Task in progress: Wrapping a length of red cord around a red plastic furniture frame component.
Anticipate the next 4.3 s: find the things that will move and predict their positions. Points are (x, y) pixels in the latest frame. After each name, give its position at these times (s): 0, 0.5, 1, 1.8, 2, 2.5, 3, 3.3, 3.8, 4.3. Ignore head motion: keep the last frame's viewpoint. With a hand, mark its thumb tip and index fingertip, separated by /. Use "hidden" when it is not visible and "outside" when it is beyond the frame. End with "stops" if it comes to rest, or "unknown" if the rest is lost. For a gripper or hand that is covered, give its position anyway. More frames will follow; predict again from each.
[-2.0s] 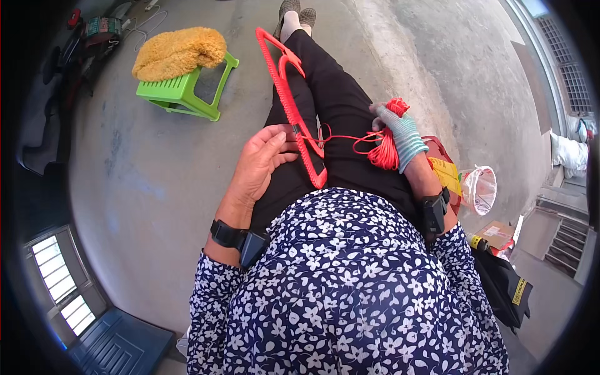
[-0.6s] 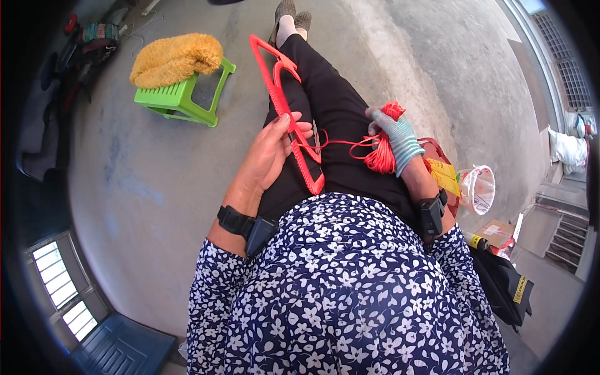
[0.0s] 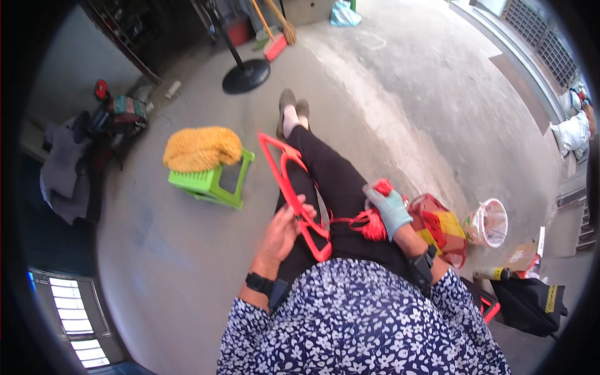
red cord-wrapped frame: (294, 195) (292, 186) (296, 183) (280, 220) stops
bundle of red cord: (377, 214) (388, 219) (427, 212) (364, 236) (362, 243) (374, 234) (405, 208) (369, 220) (359, 217) (332, 211)
left hand: (290, 207)/(304, 199) (312, 246)/(320, 227) (348, 221)/(347, 212) (336, 243)/(337, 248) (339, 253)/(337, 257) (340, 247)/(341, 242) (335, 228)/(334, 233) (342, 231)/(342, 233) (341, 232)/(342, 236) (314, 219)/(329, 219)
right hand: (367, 189)/(366, 192) (381, 193)/(377, 193) (431, 191)/(422, 196) (342, 241)/(348, 245) (344, 254)/(352, 256) (376, 200)/(377, 220) (390, 188)/(390, 187) (356, 224)/(351, 210) (347, 221)/(348, 202) (346, 230)/(321, 212)

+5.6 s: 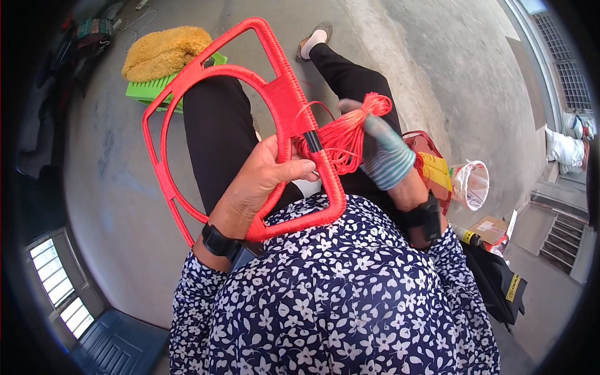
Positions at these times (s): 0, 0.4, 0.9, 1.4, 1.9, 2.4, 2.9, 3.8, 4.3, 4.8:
bundle of red cord: (347, 134) (467, 134) (354, 151) (393, 132) (303, 167) (336, 151) (436, 130) (379, 144) (358, 87) (301, 131)
left hand: (311, 168)/(313, 141) (312, 161)/(314, 145) (316, 159)/(316, 152) (308, 146)/(307, 150) (290, 121)/(322, 134) (282, 110)/(307, 117) (309, 138)/(313, 143) (315, 145)/(315, 147) (286, 127)/(301, 134) (307, 166)/(312, 141)
right hand: (370, 114)/(342, 109) (474, 123)/(470, 120) (336, 150)/(328, 148) (381, 128)/(379, 122) (314, 179)/(301, 140) (316, 162)/(320, 130) (427, 113)/(428, 107) (384, 101)/(382, 120) (363, 123)/(355, 93) (329, 155)/(319, 153)

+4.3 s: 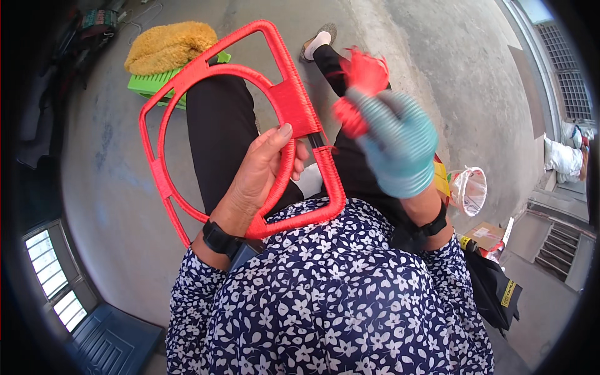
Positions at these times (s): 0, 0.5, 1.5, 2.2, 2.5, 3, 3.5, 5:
bundle of red cord: (359, 89) (300, 132) (356, 149) (373, 159) (304, 171) (295, 147) (370, 136) (444, 150)
left hand: (286, 127)/(300, 134) (305, 166)/(311, 142) (314, 147)/(311, 144) (290, 124)/(305, 133) (287, 113)/(316, 126) (274, 115)/(298, 127) (308, 142)/(315, 143) (313, 146)/(313, 151)
right hand: (363, 126)/(356, 95) (327, 157)/(318, 154) (341, 136)/(333, 140) (377, 174)/(365, 153) (314, 176)/(298, 138) (300, 164)/(298, 120) (390, 129)/(397, 122) (468, 120)/(459, 123)

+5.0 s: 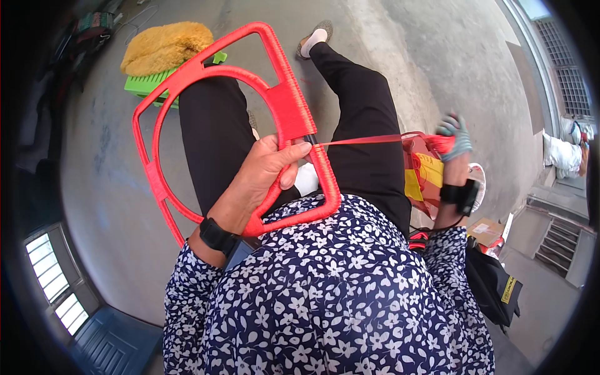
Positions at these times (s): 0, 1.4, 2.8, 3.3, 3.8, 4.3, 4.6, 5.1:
bundle of red cord: (439, 143) (286, 127) (447, 130) (387, 131) (408, 120) (307, 185) (303, 153) (299, 178)
left hand: (307, 144)/(307, 149) (305, 160)/(306, 129) (308, 142)/(307, 134) (311, 140)/(309, 136) (305, 134)/(306, 138) (276, 112)/(299, 121) (281, 110)/(312, 129) (286, 121)/(306, 154)
right hand: (461, 113)/(453, 116) (315, 171)/(300, 151) (462, 108)/(450, 108) (380, 101)/(373, 112) (408, 94)/(404, 95) (317, 186)/(294, 152) (334, 98)/(331, 82) (335, 142)/(330, 125)

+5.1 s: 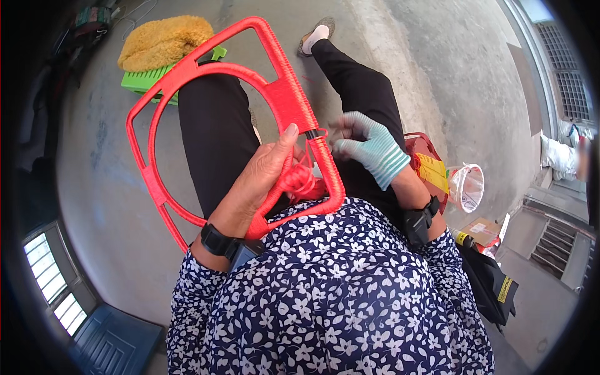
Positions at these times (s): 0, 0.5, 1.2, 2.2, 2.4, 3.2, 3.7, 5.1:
bundle of red cord: (300, 181) (294, 182) (298, 170) (307, 143) (313, 148) (328, 145) (312, 168) (396, 138)
left hand: (288, 123)/(307, 156) (292, 127)/(309, 155) (294, 129)/(310, 154) (286, 126)/(297, 131) (294, 136)/(291, 130) (302, 138)/(310, 132) (288, 147)/(282, 133) (312, 143)/(317, 144)
right hand: (337, 145)/(332, 127) (326, 121)/(320, 130) (369, 115)/(360, 109) (339, 145)/(328, 106) (298, 174)/(300, 123) (335, 133)/(336, 122) (328, 124)/(308, 110) (386, 113)/(371, 96)

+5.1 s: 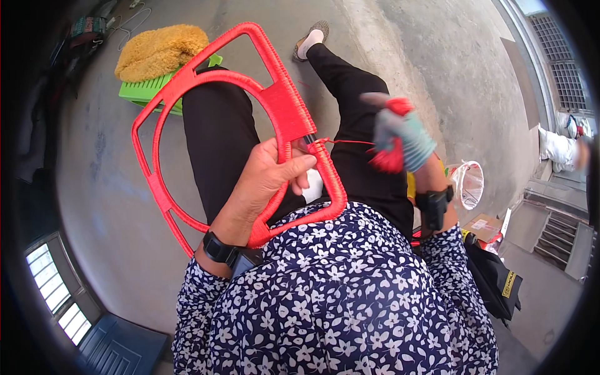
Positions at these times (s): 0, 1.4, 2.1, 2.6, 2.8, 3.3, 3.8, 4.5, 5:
red cord-wrapped frame: (238, 138) (233, 138) (208, 145) (213, 134) (217, 127) (203, 172) (190, 208) (202, 207) (202, 202)
bundle of red cord: (392, 139) (366, 148) (425, 133) (420, 157) (423, 138) (371, 120) (358, 107) (266, 122) (276, 167)
left hand: (308, 147)/(314, 148) (304, 149)/(305, 156) (262, 159)/(265, 161) (270, 160)/(270, 164) (288, 170)/(290, 177) (296, 194)/(299, 197) (291, 219)/(295, 220) (248, 187)/(265, 175) (303, 217)/(299, 184)
right hand: (381, 115)/(366, 99) (348, 117)/(341, 127) (406, 118)/(414, 106) (401, 148)/(414, 137) (408, 130)/(417, 123) (356, 118)/(360, 105) (341, 111)/(346, 87) (302, 155)/(264, 140) (302, 183)/(298, 173)

